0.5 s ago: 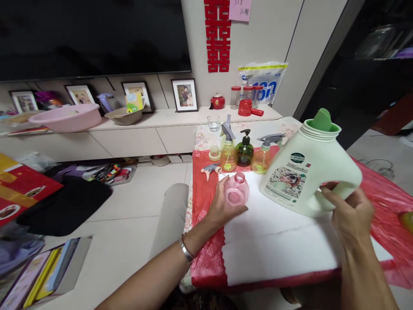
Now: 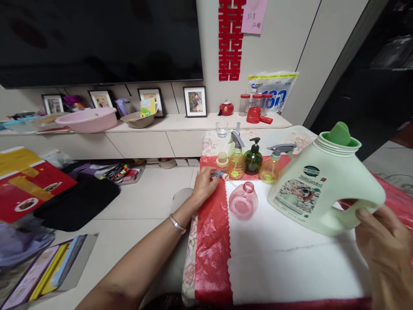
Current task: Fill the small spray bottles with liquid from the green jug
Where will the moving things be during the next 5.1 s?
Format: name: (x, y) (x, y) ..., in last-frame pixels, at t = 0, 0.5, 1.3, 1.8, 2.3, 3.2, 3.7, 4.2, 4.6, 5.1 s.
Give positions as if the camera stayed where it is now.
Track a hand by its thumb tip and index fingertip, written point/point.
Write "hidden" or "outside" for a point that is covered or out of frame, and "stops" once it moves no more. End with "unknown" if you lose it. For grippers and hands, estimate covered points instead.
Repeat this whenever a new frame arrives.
grey and pink spray head: (218, 175) (219, 174) (194, 136) (230, 138) (255, 164) (257, 181) (254, 176) stops
left hand: (216, 178)/(218, 171) (217, 176)/(217, 173) (191, 143)/(192, 123) (222, 145)/(235, 125) (247, 166)/(266, 154) (250, 180)/(263, 175) (248, 180)/(247, 159) (236, 206)/(238, 199) (250, 196)/(247, 183) (253, 197)/(251, 186)

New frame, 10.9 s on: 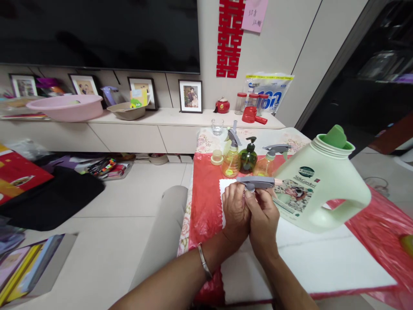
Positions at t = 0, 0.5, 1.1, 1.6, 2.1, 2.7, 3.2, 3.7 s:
pink translucent bottle: (246, 200) (245, 199) (246, 198) (244, 197) (245, 198) (245, 201) (257, 199) outside
grey and pink spray head: (256, 183) (254, 181) (255, 179) (254, 180) (254, 180) (260, 181) (303, 170) outside
left hand: (246, 193)/(249, 196) (252, 191)/(248, 189) (248, 189)/(250, 191) (250, 192)/(244, 185) (248, 191)/(245, 185) (228, 189)/(237, 185) (227, 188)/(237, 185) (237, 191)/(242, 190)
right hand: (248, 191)/(247, 192) (246, 198)/(250, 188) (248, 204)/(251, 187) (245, 206)/(252, 188) (253, 203)/(252, 187) (235, 211)/(247, 184) (252, 205)/(264, 179) (409, 251)/outside

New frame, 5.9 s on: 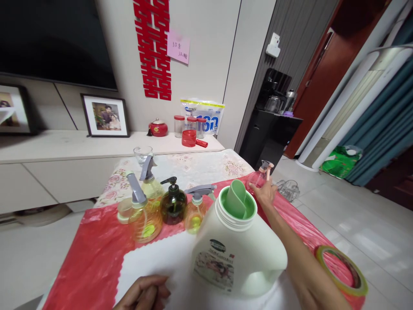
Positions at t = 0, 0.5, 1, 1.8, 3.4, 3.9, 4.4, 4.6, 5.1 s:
dark green bottle: (174, 207) (174, 207) (174, 207) (174, 203) (148, 303) (166, 289) (168, 288) (172, 289) (174, 289)
black pump head: (171, 184) (171, 184) (171, 184) (176, 181) (141, 292) (158, 302) (116, 290) (136, 239) (119, 269)
right hand: (257, 182)/(265, 181) (269, 180)/(273, 182) (174, 174)/(190, 159) (171, 181)/(180, 173) outside/(166, 238) outside/(166, 258) (87, 309)/(115, 254) (138, 255)/(137, 248) (116, 275)/(131, 257)

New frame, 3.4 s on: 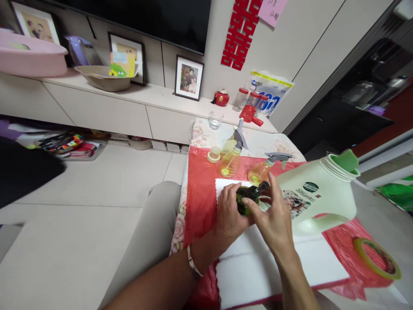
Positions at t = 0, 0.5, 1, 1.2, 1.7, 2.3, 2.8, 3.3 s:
black pump head: (259, 189) (296, 188) (296, 171) (245, 167) (217, 182) stops
yellow ribbed spray bottle: (230, 161) (230, 161) (230, 161) (230, 161) (230, 161) (226, 164) (226, 162) (244, 160)
left hand: (254, 207)/(242, 185) (258, 213)/(244, 186) (258, 215)/(244, 186) stops
right hand: (248, 194)/(270, 172) (275, 194)/(289, 176) (272, 176)/(274, 162) (247, 175)/(244, 172) (218, 184)/(222, 179) (227, 164)/(231, 158) (221, 164)/(228, 164) (236, 163)/(246, 151)

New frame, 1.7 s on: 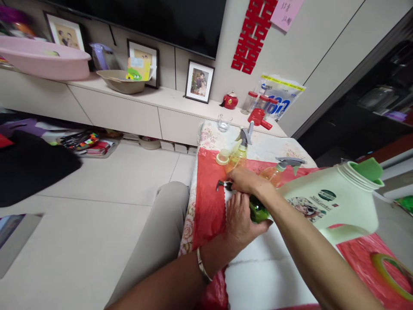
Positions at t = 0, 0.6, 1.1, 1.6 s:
yellow ribbed spray bottle: (237, 159) (234, 167) (234, 164) (253, 163)
right hand: (227, 187)/(231, 182) (237, 167)/(240, 161) (230, 167)/(237, 167) (246, 166)/(256, 154)

